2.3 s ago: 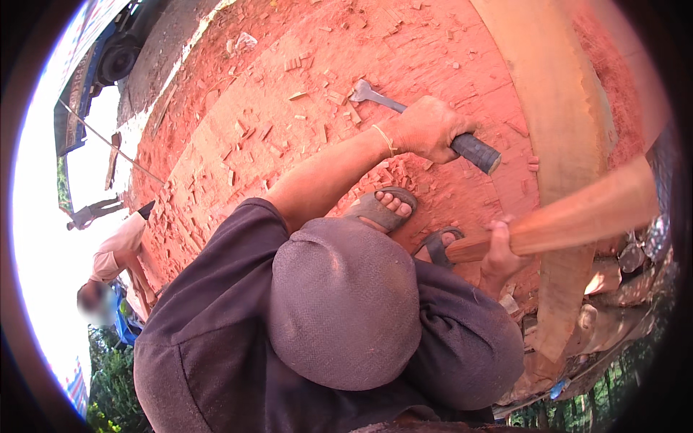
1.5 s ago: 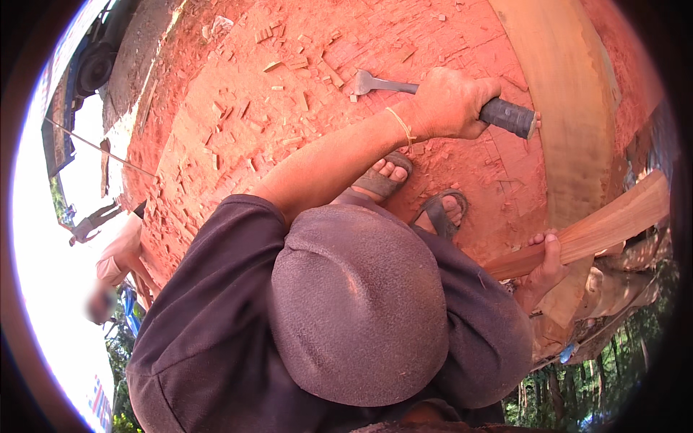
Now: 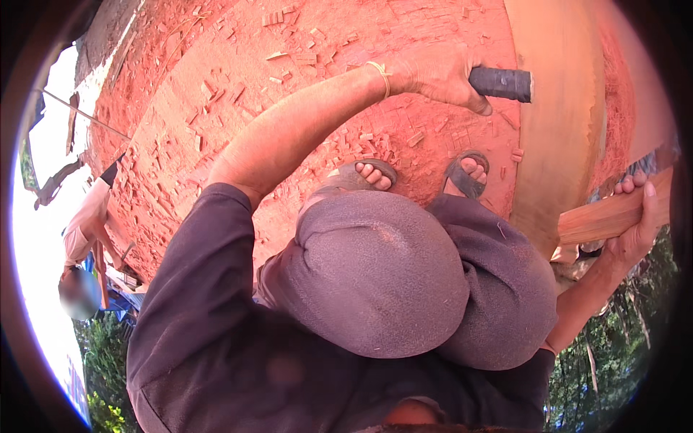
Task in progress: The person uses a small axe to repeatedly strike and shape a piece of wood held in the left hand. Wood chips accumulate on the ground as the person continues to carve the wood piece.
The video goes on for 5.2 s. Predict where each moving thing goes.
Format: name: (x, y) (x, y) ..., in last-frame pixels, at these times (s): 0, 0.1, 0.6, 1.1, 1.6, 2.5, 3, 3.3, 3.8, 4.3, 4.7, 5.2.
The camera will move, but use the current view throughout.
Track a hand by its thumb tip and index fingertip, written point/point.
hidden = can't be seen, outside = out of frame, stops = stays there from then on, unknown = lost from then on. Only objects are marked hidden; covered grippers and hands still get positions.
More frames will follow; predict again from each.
metal chisel with black taped handle: (476, 80) (464, 27) (460, 109) (453, 112) (452, 103) (411, 110) (436, 79) (424, 81) (437, 78) (433, 82) (424, 82) (417, 75)
wooden mallet stick: (617, 213) (607, 163) (580, 71) (599, 139) (618, 165) (518, 116) (650, 182) (532, 100) (655, 171) (636, 152) (558, 84) (557, 81)
left hand: (484, 97)/(469, 83) (478, 67)/(464, 51) (516, 119)/(504, 101) (491, 114)/(485, 105) (491, 102)/(487, 93) (460, 109)/(455, 100) (480, 74)/(474, 67) (469, 81)/(463, 74) (480, 76)/(475, 69) (471, 80)/(465, 71) (469, 79)/(464, 69) (459, 68)/(452, 59)
right hand: (646, 179)/(638, 169) (613, 143)/(610, 131) (554, 136)/(554, 123) (562, 167)/(565, 148) (607, 167)/(607, 149) (520, 173)/(524, 160) (642, 175)/(640, 161) (533, 148)/(537, 133) (666, 149)/(660, 135) (615, 145)/(616, 130) (548, 151)/(554, 137) (548, 147)/(551, 134)

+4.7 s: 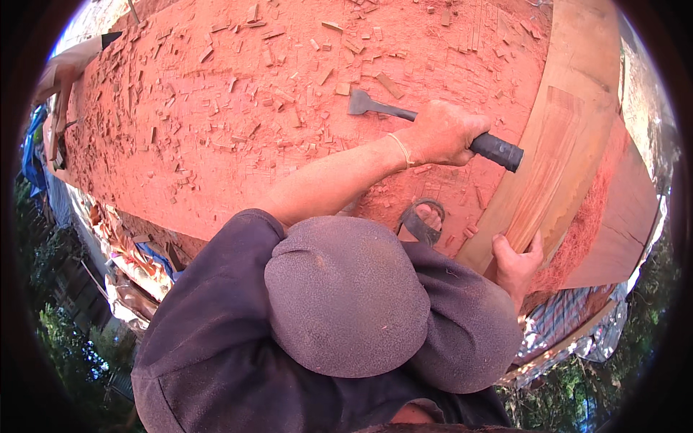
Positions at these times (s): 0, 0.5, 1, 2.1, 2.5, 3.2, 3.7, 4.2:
metal chisel with black taped handle: (435, 124) (434, 116) (423, 114) (417, 111) (406, 106) outside (217, 73) (214, 146)
wooden mallet stick: (544, 184) (544, 182) (556, 190) (562, 187) (513, 161) (539, 199) (452, 11) (288, 38)
left hand: (473, 143)/(475, 132) (471, 130)/(470, 119) (462, 128)/(462, 118) (451, 126)/(454, 113) (443, 116)/(442, 106) outside (188, 55)/(192, 63) (174, 143)/(184, 149)
right hand: (509, 233)/(518, 225) (509, 231)/(516, 222) (512, 232)/(520, 223) (523, 218)/(530, 211) (477, 205)/(490, 196) (494, 232)/(502, 228) (436, 81)/(451, 53) (291, 70)/(305, 29)

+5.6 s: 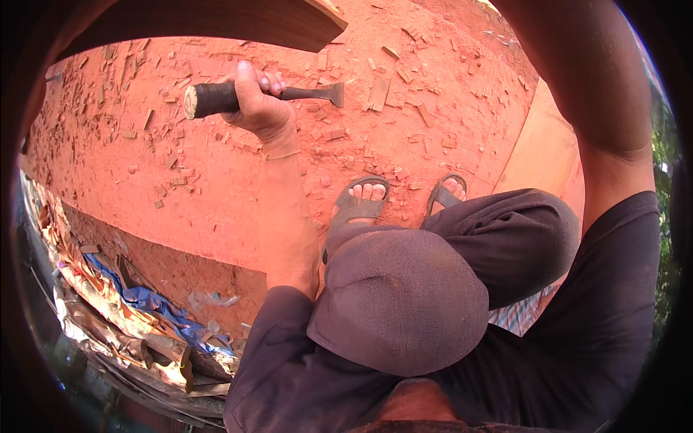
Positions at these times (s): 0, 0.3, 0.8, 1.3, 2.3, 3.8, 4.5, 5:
metal chisel with black taped handle: (269, 94) (287, 94) (279, 94) (479, 136) (481, 135) (466, 111) (465, 106) (454, 103)
wooden mallet stick: (206, 19) (180, 49) (516, 107) (499, 140) (562, 213) (564, 220) (560, 180) (541, 161)
left hand: (243, 63)/(250, 84) (253, 66)/(262, 82) (257, 71)/(250, 55) (486, 161)/(508, 125) (502, 157)/(508, 146) (497, 128)/(500, 118) (493, 121)/(496, 112) (476, 111)/(478, 102)
right hand: (347, 52)/(325, 11) (359, 63)/(336, 14) (459, 67)/(451, 16) (484, 190)/(488, 179) (552, 210)/(554, 200) (557, 212)/(558, 206) (537, 186)/(540, 174) (520, 179)/(519, 173)

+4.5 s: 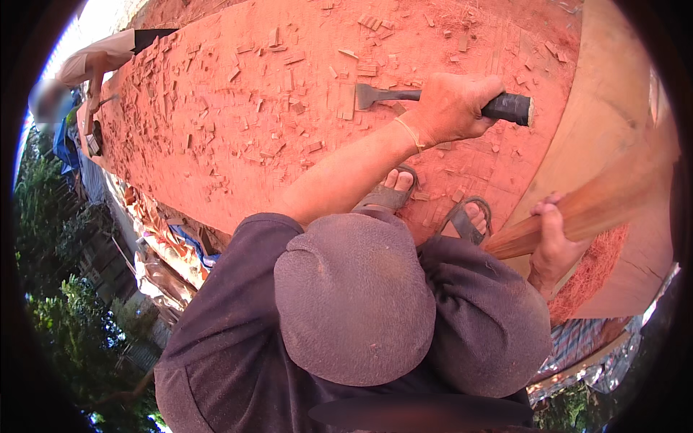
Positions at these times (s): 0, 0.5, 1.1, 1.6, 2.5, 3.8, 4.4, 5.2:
metal chisel with black taped handle: (444, 99) (440, 94) (425, 135) (423, 112) (406, 112) (392, 126) (382, 105) (378, 82)
wooden mallet stick: (590, 206) (569, 172) (588, 199) (600, 252) (607, 226) (611, 203) (633, 235) (494, 94)
left hand: (492, 113)/(491, 100) (476, 100)/(474, 88) (468, 169)/(470, 155) (470, 133)/(460, 121) (456, 134)/(446, 120) (431, 144)/(426, 130) (426, 122)/(416, 105) (429, 81)/(418, 69)
right hand: (551, 211)/(563, 192) (531, 197)/(537, 187) (547, 242)/(554, 236) (589, 243)/(591, 227) (580, 233)/(593, 215) (571, 214)/(582, 201) (649, 231)/(652, 200) (474, 162)/(485, 149)

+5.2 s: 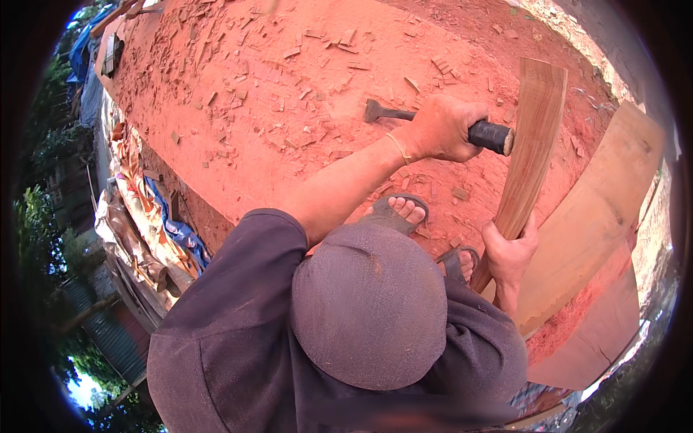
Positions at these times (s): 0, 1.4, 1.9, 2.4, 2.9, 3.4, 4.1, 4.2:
metal chisel with black taped handle: (437, 122) (390, 113) (418, 151) (425, 176) (434, 158) (427, 152) (414, 142) (415, 140)
wooden mallet stick: (525, 168) (469, 171) (585, 239) (573, 252) (567, 265) (513, 184) (501, 172) (519, 175)
left hand: (480, 138)/(476, 126) (428, 128)/(425, 115) (448, 189)/(447, 174) (452, 212)/(453, 196) (469, 178)/(464, 164) (464, 174)/(459, 162) (455, 165)/(450, 153) (455, 163)/(449, 152)
right hand: (491, 217)/(502, 209) (476, 207)/(485, 200) (557, 239)/(564, 230) (535, 266)/(537, 257) (505, 258)/(524, 240) (472, 238)/(485, 228) (477, 230)/(492, 216) (482, 234)/(494, 221)

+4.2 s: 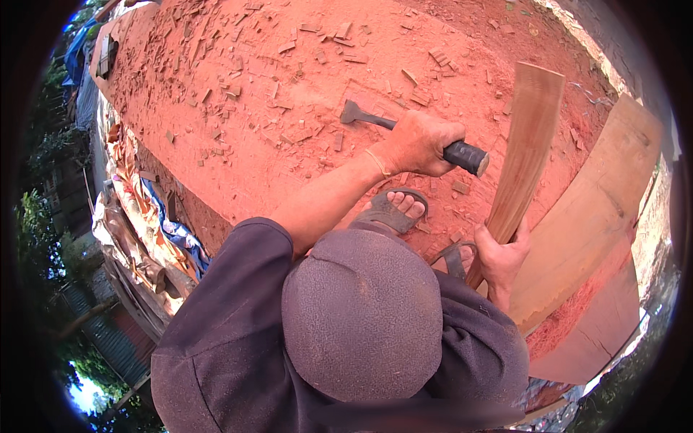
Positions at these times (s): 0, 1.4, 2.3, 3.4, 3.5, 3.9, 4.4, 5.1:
metal chisel with black taped handle: (414, 133) (398, 123) (416, 104) (405, 110) (406, 105) (405, 99) (398, 69) (418, 136)
wooden mallet stick: (520, 168) (488, 158) (542, 136) (506, 157) (552, 174) (505, 157) (531, 217) (585, 256)
left hand: (454, 156)/(449, 144) (439, 140)/(434, 127) (457, 121)/(448, 106) (448, 131)/(443, 119) (450, 127)/(443, 116) (452, 121)/(445, 107) (467, 78)/(434, 61) (462, 155)/(448, 140)
right hand: (484, 227)/(496, 214) (465, 207)/(477, 198) (493, 197)/(514, 176) (481, 197)/(495, 188) (512, 205)/(523, 193) (481, 194)/(489, 187) (496, 239)/(502, 238) (579, 249)/(587, 232)

